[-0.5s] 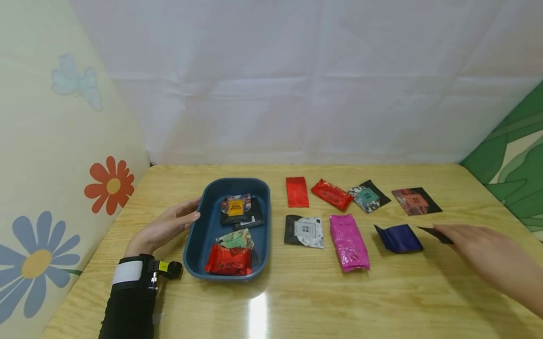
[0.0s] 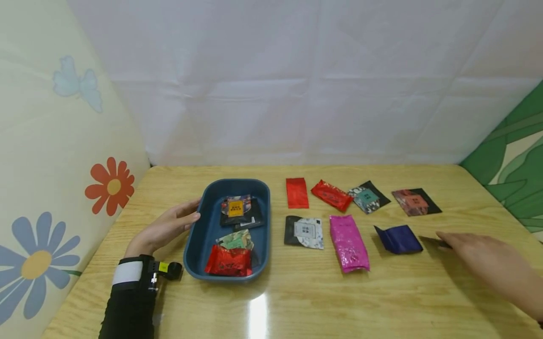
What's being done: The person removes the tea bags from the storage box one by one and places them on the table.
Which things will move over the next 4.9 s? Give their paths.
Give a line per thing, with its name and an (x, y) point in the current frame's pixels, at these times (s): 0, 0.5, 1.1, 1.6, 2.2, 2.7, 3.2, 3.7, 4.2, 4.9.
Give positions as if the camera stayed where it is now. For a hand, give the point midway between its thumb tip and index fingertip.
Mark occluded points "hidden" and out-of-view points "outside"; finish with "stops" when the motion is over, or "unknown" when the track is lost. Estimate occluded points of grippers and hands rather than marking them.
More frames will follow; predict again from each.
right hand: (464, 245) (443, 255) (445, 256) (447, 255) (426, 236) (404, 234) (379, 231) (363, 230) (350, 229) (327, 225)

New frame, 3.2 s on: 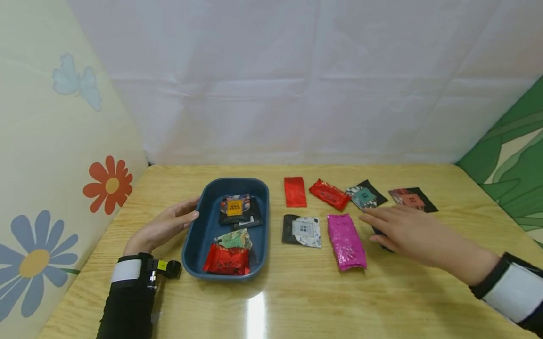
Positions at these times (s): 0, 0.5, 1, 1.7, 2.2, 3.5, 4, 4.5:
right hand: (376, 230) (360, 229) (348, 228) (324, 224) (298, 223) (237, 253) (228, 259) (231, 262)

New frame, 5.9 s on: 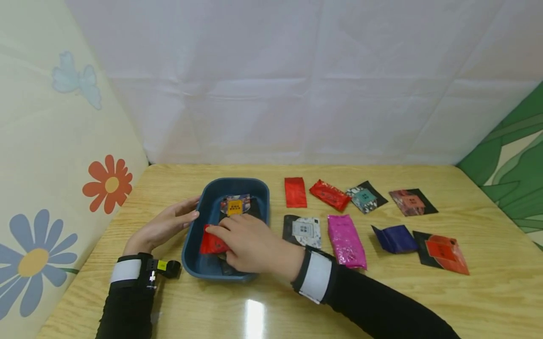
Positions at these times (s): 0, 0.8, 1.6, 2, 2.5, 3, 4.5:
puffy red tea packet: (217, 241) (229, 246) (270, 259) (286, 265) (299, 275) (302, 279) (307, 281)
right hand: (227, 241) (242, 248) (279, 262) (295, 268) (306, 278) (308, 283) (288, 258)

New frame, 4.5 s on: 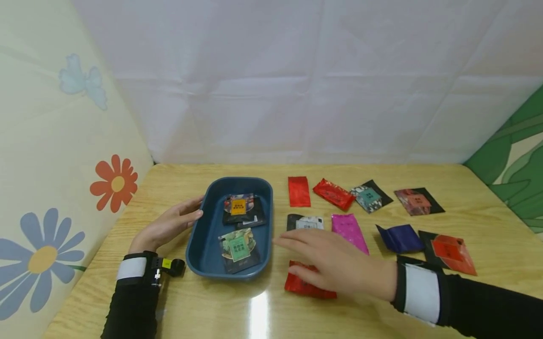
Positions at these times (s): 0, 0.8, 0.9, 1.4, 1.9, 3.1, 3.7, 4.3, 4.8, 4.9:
black tea sachet with yellow label: (239, 207) (239, 207) (239, 207) (234, 207) (228, 213) (227, 205) (240, 229) (263, 261) (301, 275) (311, 276)
right hand: (291, 257) (253, 225) (250, 222) (249, 216) (243, 219) (242, 210) (260, 231) (280, 264) (312, 286) (318, 293)

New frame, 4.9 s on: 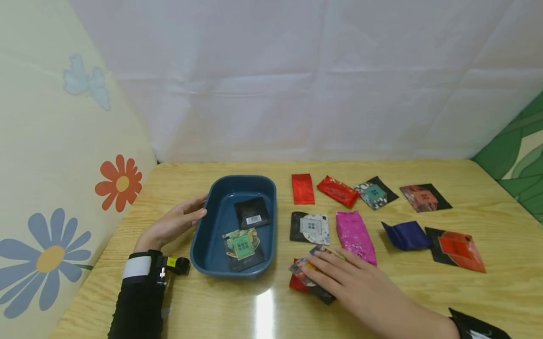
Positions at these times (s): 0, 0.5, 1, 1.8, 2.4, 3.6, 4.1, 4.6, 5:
black tea sachet with yellow label: (315, 274) (352, 285) (365, 295) stops
right hand: (322, 291) (355, 307) (368, 317) (372, 316) (368, 306) (325, 255) (290, 239) (262, 236) (254, 226)

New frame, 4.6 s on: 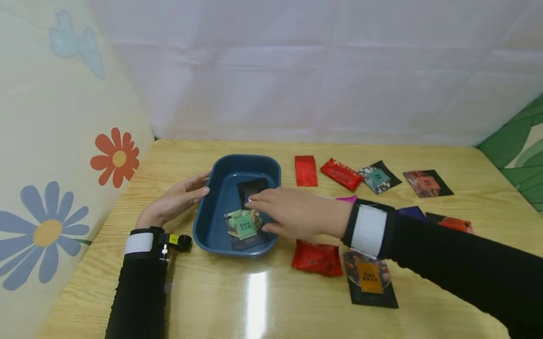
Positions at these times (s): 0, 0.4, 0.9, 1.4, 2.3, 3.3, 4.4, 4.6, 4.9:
black tea sachet with barcode: (251, 189) (251, 189) (245, 194) (244, 198) hidden (266, 211) (355, 249) (375, 260) (397, 266)
right hand: (266, 219) (256, 209) (257, 202) (258, 202) (255, 191) (284, 215) (373, 253) (392, 263) (411, 270)

